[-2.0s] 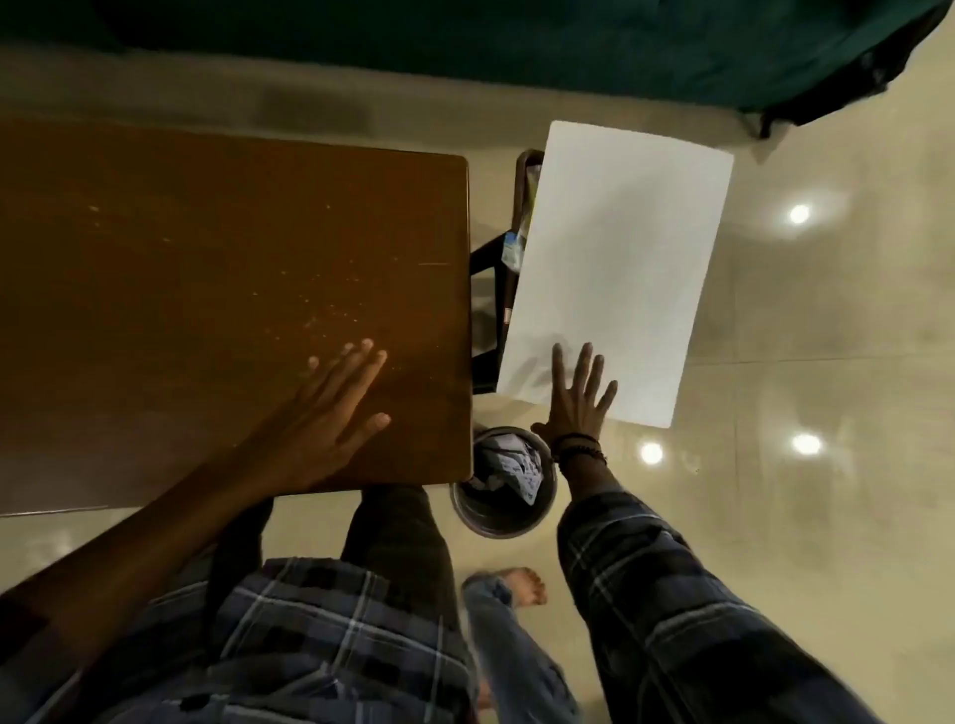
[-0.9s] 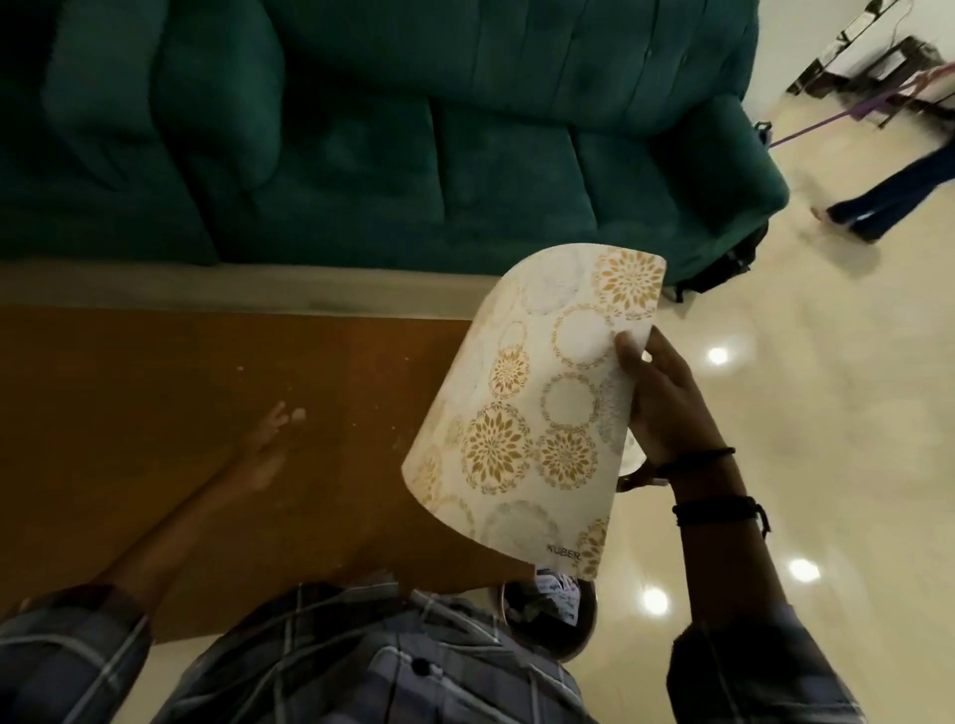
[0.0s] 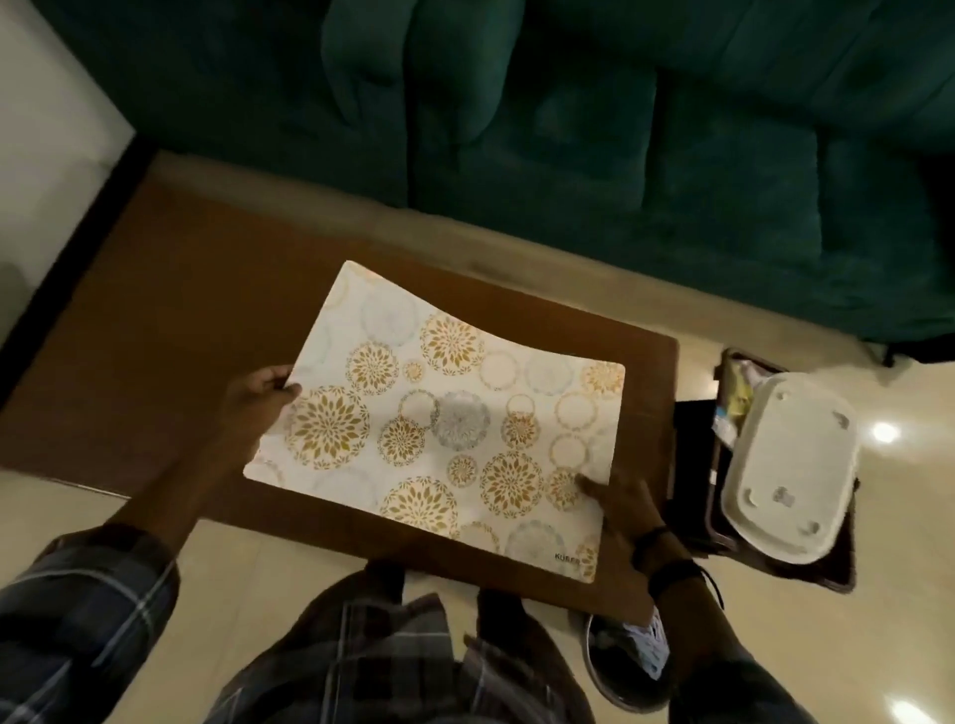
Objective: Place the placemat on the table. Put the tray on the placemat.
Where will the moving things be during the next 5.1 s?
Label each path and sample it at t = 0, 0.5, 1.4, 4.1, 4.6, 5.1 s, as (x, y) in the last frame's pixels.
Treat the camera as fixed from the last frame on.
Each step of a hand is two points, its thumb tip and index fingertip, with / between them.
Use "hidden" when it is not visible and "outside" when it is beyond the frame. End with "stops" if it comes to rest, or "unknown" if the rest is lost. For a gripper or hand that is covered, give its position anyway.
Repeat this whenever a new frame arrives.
white placemat with gold floral pattern: (452, 425) (396, 403) (389, 392) stops
leaf-patterned serving tray: (791, 466) hidden hidden hidden hidden (458, 444)
left hand: (297, 390)/(296, 373) (260, 383)/(255, 374) (309, 418)/(294, 369) (561, 379)/(561, 392) unknown
right hand: (581, 482)/(580, 467) (495, 438)/(499, 432) (445, 459)/(477, 426) unknown

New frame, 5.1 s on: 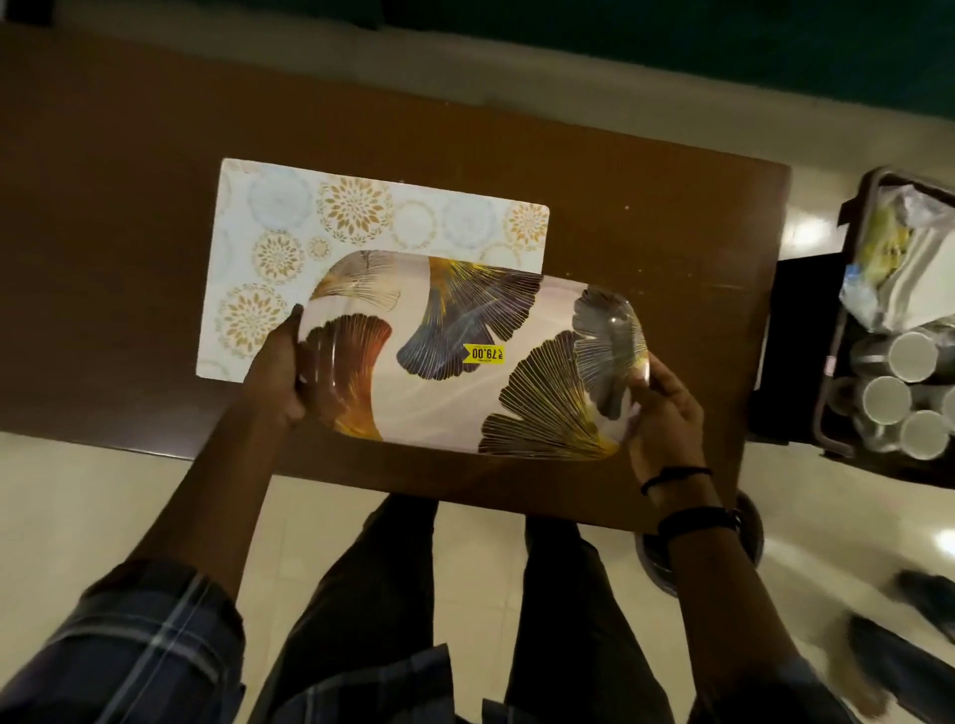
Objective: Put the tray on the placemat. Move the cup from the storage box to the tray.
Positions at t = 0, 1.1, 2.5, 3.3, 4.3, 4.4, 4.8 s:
leaf-patterned serving tray: (472, 355) (388, 304) (379, 300) stops
brown plastic storage box: (898, 328) (898, 328) (898, 328) (900, 333) (653, 305) (656, 305) (668, 304)
small white cup: (906, 357) (906, 357) (906, 357) (915, 355) (641, 348) stops
small white cup: (880, 400) (880, 400) (880, 400) (870, 397) (615, 395) stops
small white cup: (919, 434) (919, 434) (919, 434) (918, 434) (659, 424) stops
small white cup: (945, 406) (945, 406) (945, 406) outside (697, 388) stops
dark tissue holder: outside outside outside outside (746, 328) stops
stack of folded white tissues: (928, 276) (928, 276) (928, 276) (941, 279) (667, 252) stops
clear bag with yellow snack packets: (892, 261) (892, 261) (892, 261) (912, 271) (649, 251) stops
left hand: (294, 313)/(326, 323) (250, 285)/(258, 283) (756, 400)/(729, 338) (819, 390)/(794, 356) (549, 401)/(542, 367) (557, 400)/(546, 364) (607, 379)/(663, 327)
right hand: (619, 376)/(617, 356) (493, 331)/(490, 322) (917, 458)/outside outside (734, 457)/(758, 436) (741, 448)/(778, 441) (627, 410)/(681, 381)

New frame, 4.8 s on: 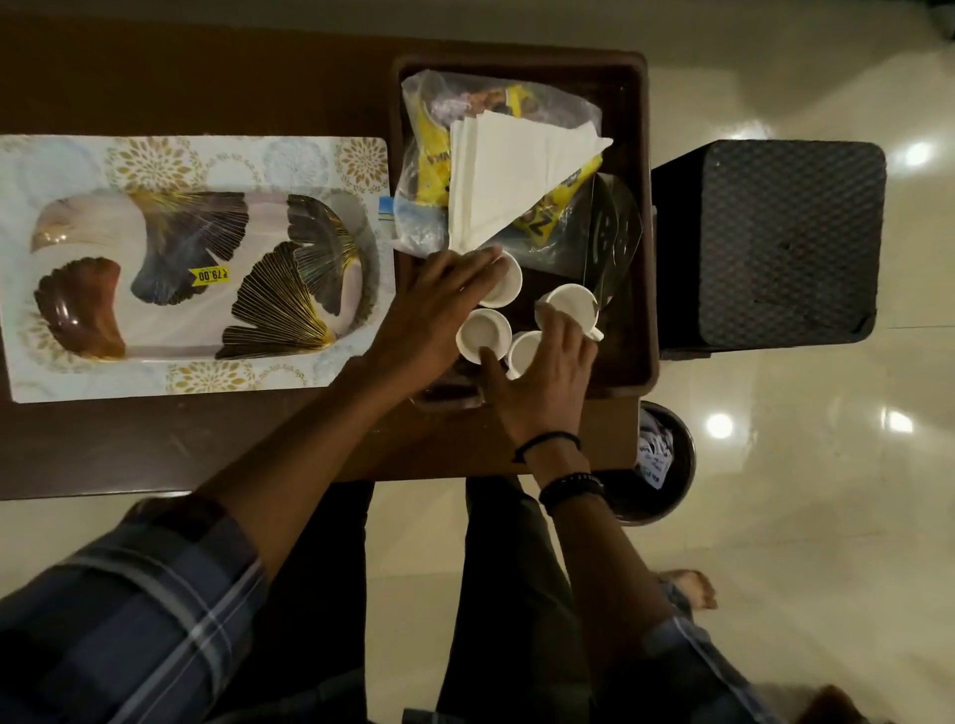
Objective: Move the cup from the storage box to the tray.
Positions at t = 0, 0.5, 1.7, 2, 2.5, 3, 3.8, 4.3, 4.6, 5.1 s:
small white cup: (497, 279) (496, 287) (141, 313) (141, 323) stops
small white cup: (483, 336) (482, 340) (218, 317) stops
small white cup: (527, 354) (527, 354) (527, 354) (527, 354) (527, 354) (538, 359) (373, 328) (145, 283) (106, 228) (142, 245)
small white cup: (571, 311) (571, 311) (571, 311) (571, 311) (571, 311) (570, 311) (488, 304) (254, 249) (211, 246) (210, 247)
left hand: (460, 320)/(504, 250) (471, 294)/(517, 255) (155, 335)/(135, 288) (167, 351)/(133, 289) (283, 338)/(255, 252) (560, 397)/(511, 308) (395, 343)/(319, 287) (172, 298)/(95, 261) (127, 231)/(57, 194) (153, 249)/(101, 203)
right hand: (484, 349)/(539, 307) (458, 350)/(502, 318) (182, 340)/(228, 287) (168, 346)/(224, 289) (363, 301)/(423, 260) (544, 309)/(624, 302) (461, 298)/(506, 289) (212, 261)/(268, 219) (169, 265)/(219, 218) (218, 230)/(234, 223)

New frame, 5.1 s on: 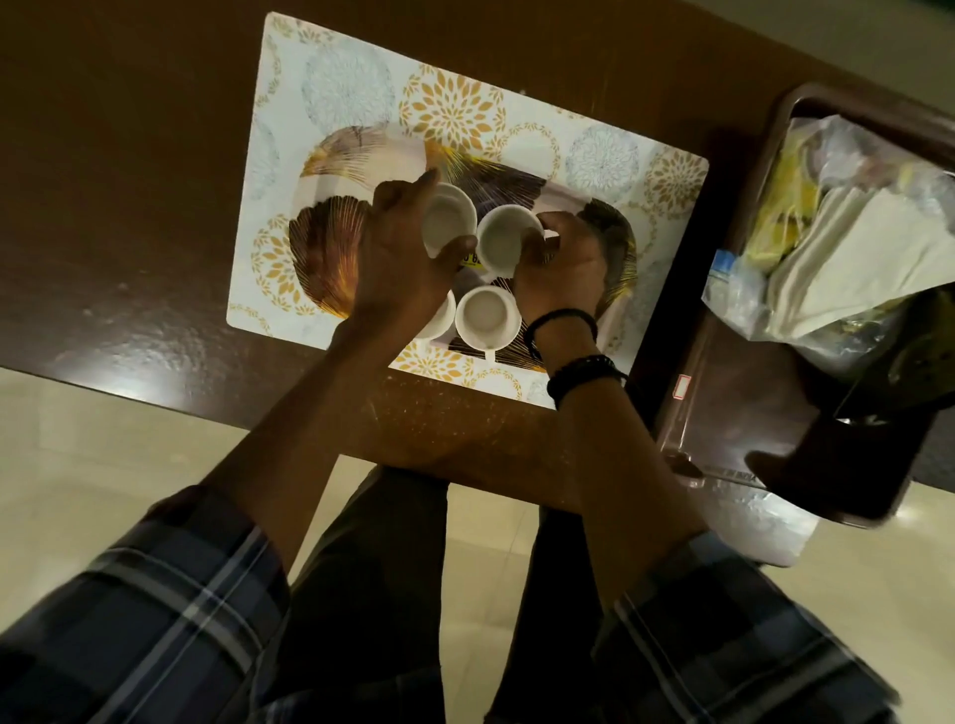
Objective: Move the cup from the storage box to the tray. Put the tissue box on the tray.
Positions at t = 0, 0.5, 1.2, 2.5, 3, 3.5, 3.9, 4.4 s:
dark tissue holder: (900, 363) (900, 363) (930, 356) (654, 237) (465, 159) (456, 185) (461, 198) (461, 198)
left hand: (470, 234)/(430, 162) (500, 227)/(447, 153) (769, 405)/(753, 337) (561, 371)/(529, 318) (460, 307)/(402, 246) (461, 307)/(408, 244) (464, 316)/(411, 250) (601, 335)/(565, 252)
right hand: (533, 229)/(539, 219) (582, 263)/(624, 242) (915, 408)/outside (682, 266)/(714, 212) (496, 181)/(499, 121) (496, 199)/(488, 144) (502, 218)/(528, 134) (823, 300)/(854, 345)

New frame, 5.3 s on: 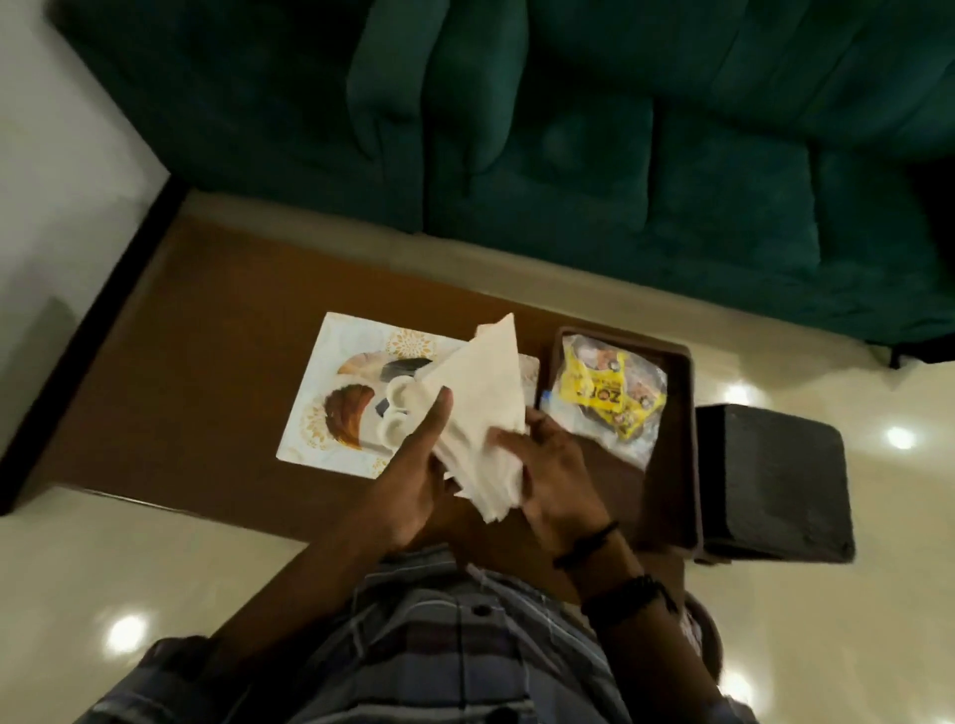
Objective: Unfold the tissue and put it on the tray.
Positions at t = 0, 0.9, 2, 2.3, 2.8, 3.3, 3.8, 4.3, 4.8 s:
stack of folded white tissues: (477, 411) (464, 395) (523, 382) (563, 326) (534, 352) (537, 359) (533, 354) (541, 381) (531, 358)
left hand: (452, 393)/(468, 397) (422, 367)/(446, 357) (504, 362)/(525, 352) (520, 367)/(512, 356) (534, 364)/(565, 362) (529, 371)/(574, 379) (532, 376)/(563, 384) (529, 381)/(555, 392) (528, 384)/(552, 382)
right hand: (488, 434)/(487, 411) (499, 373)/(509, 365) (564, 385)/(568, 361) (588, 367)/(595, 348) (555, 405)/(558, 371) (565, 395)/(564, 362) (556, 404)/(547, 375) (580, 385)/(583, 349) (561, 408)/(551, 380)

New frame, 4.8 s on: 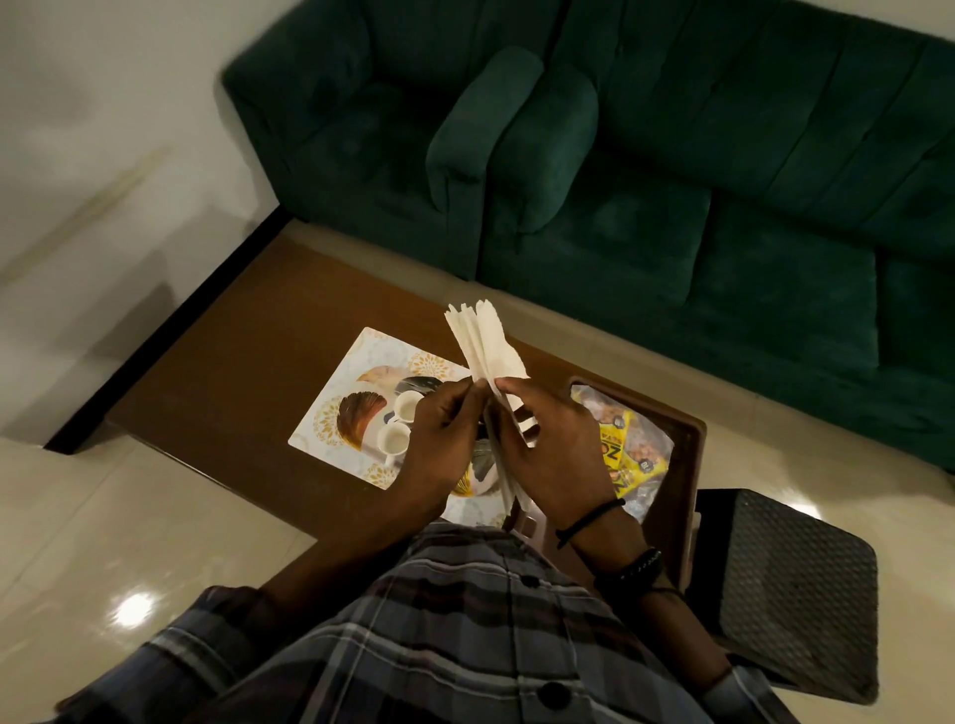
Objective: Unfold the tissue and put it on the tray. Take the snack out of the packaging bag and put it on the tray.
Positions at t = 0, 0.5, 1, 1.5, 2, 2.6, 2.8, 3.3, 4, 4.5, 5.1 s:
stack of folded white tissues: (492, 366) (498, 388) (482, 387) (467, 375) (444, 373) (454, 359) (436, 355) (414, 364) (424, 378) stops
left hand: (478, 383)/(500, 385) (468, 374)/(488, 376) (430, 331)/(461, 339) (405, 298)/(427, 318) (365, 303)/(386, 325) (408, 375)/(423, 370) (401, 393)/(408, 375) (400, 399)/(399, 383) (400, 382)/(415, 370) (403, 383)/(410, 376) (463, 407)/(469, 386)
right hand: (498, 406)/(495, 381) (518, 390)/(559, 360) (483, 422)/(477, 405) (472, 426)/(467, 427) (473, 434)/(460, 429) (482, 398)/(469, 382) (472, 398)/(458, 383) (456, 392)/(460, 385) (462, 405)/(459, 389) (454, 405)/(458, 390) (549, 453)/(558, 435)

